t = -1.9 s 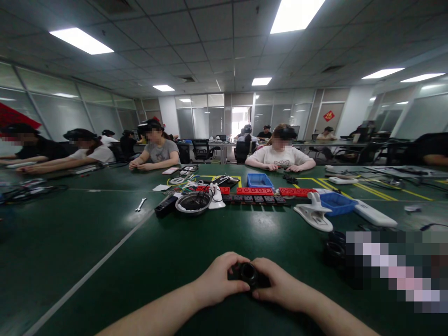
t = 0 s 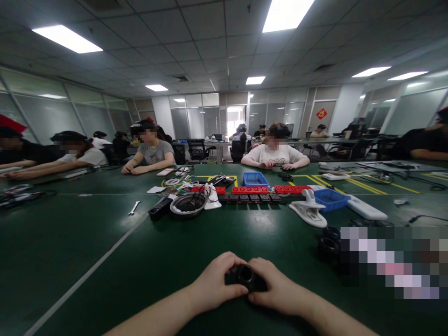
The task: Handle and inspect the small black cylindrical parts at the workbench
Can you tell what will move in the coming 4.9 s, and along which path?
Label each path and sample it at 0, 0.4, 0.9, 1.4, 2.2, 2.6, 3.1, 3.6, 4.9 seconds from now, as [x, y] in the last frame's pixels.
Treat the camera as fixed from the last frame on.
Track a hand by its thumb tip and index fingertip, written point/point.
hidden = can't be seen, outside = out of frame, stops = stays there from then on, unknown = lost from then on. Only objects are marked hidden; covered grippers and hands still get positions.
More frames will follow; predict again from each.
left hand: [246, 291]/[248, 270] [247, 296]/[248, 258] [247, 295]/[250, 270] [245, 290]/[245, 267] [244, 293]/[245, 269] [244, 303]/[248, 276] [248, 302]/[247, 276] [248, 298]/[247, 274] [247, 294]/[245, 273]
right hand: [251, 301]/[243, 280] [253, 300]/[240, 273] [254, 303]/[251, 282] [247, 304]/[242, 274] [244, 295]/[252, 281] [254, 307]/[247, 287] [248, 312]/[253, 285] [251, 309]/[243, 281] [245, 307]/[243, 274]

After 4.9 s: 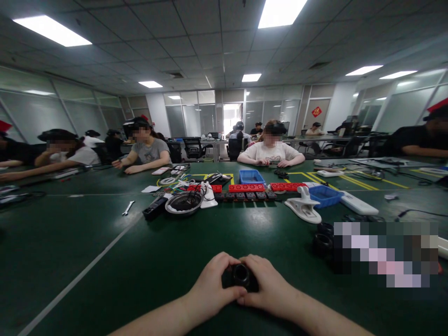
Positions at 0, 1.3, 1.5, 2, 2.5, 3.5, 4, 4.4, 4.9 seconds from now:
right hand: [240, 305]/[238, 272] [250, 301]/[244, 279] [250, 304]/[243, 282] [238, 291]/[245, 276] [251, 304]/[243, 282] [248, 303]/[246, 281] [241, 306]/[236, 270] [249, 301]/[246, 280] [236, 301]/[245, 275]

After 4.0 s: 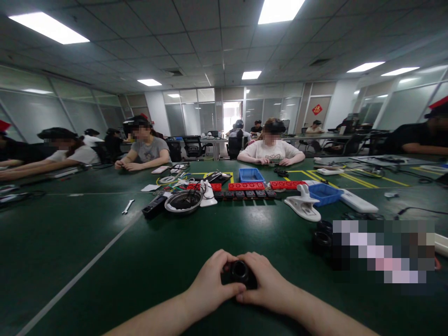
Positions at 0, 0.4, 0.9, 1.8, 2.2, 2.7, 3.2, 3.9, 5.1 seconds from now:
left hand: [241, 288]/[238, 268] [242, 293]/[244, 269] [240, 287]/[237, 265] [238, 289]/[244, 261] [238, 283]/[239, 260] [240, 299]/[244, 270] [241, 292]/[243, 267] [239, 293]/[245, 269] [240, 289]/[244, 267]
right hand: [239, 303]/[235, 268] [248, 299]/[245, 278] [235, 298]/[244, 273] [249, 290]/[242, 275] [237, 290]/[246, 276] [250, 300]/[241, 278] [238, 299]/[246, 276] [247, 301]/[243, 281] [242, 299]/[244, 276]

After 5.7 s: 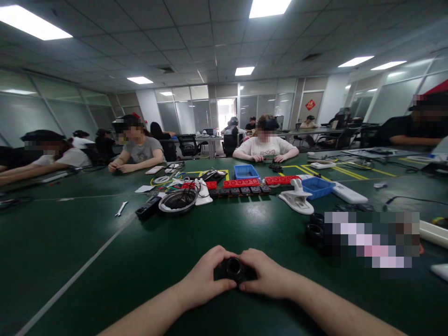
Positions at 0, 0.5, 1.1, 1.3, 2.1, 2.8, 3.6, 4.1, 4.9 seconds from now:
left hand: [232, 285]/[240, 261] [235, 286]/[238, 265] [234, 279]/[238, 260] [233, 280]/[237, 259] [234, 279]/[238, 259] [235, 276]/[238, 258] [232, 273]/[234, 255] [234, 282]/[239, 260] [236, 281]/[237, 251]
right hand: [242, 291]/[236, 273] [240, 295]/[239, 273] [240, 293]/[233, 266] [243, 285]/[240, 274] [242, 285]/[243, 273] [237, 292]/[232, 259] [234, 286]/[233, 255] [243, 288]/[237, 269] [241, 290]/[234, 270]

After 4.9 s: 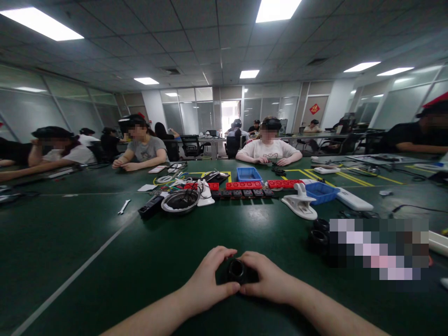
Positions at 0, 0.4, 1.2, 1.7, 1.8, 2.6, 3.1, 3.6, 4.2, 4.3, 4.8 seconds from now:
left hand: [237, 285]/[239, 255] [238, 285]/[239, 263] [236, 282]/[239, 259] [237, 279]/[236, 257] [237, 278]/[236, 257] [241, 292]/[237, 268] [241, 293]/[240, 269] [239, 290]/[234, 268] [240, 288]/[242, 262] [240, 289]/[242, 263] [237, 285]/[236, 262]
right hand: [242, 294]/[236, 273] [244, 293]/[239, 273] [243, 286]/[235, 270] [236, 281]/[241, 270] [235, 283]/[237, 267] [234, 300]/[240, 275] [244, 304]/[241, 277] [235, 298]/[236, 272] [244, 291]/[238, 277] [245, 292]/[240, 277] [235, 287]/[238, 270]

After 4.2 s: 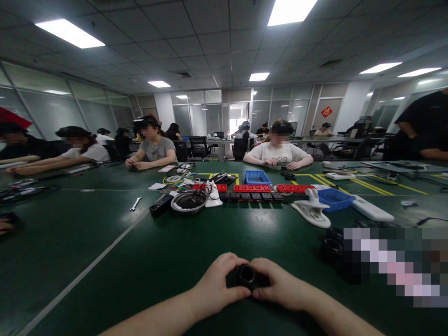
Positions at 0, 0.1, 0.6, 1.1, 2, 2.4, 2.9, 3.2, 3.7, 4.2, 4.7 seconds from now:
left hand: [249, 294]/[251, 267] [249, 294]/[251, 268] [246, 290]/[246, 266] [246, 289]/[248, 266] [245, 296]/[250, 270] [246, 292]/[245, 268] [247, 291]/[248, 267] [246, 291]/[245, 267] [247, 298]/[248, 272] [247, 290]/[244, 268] [229, 252]/[229, 235]
right hand: [253, 297]/[247, 282] [254, 298]/[249, 283] [243, 292]/[247, 275] [253, 296]/[246, 277] [254, 299]/[245, 280] [245, 297]/[250, 276] [253, 293]/[247, 278] [245, 293]/[252, 279] [253, 302]/[245, 283] [245, 292]/[251, 278] [262, 252]/[269, 277]

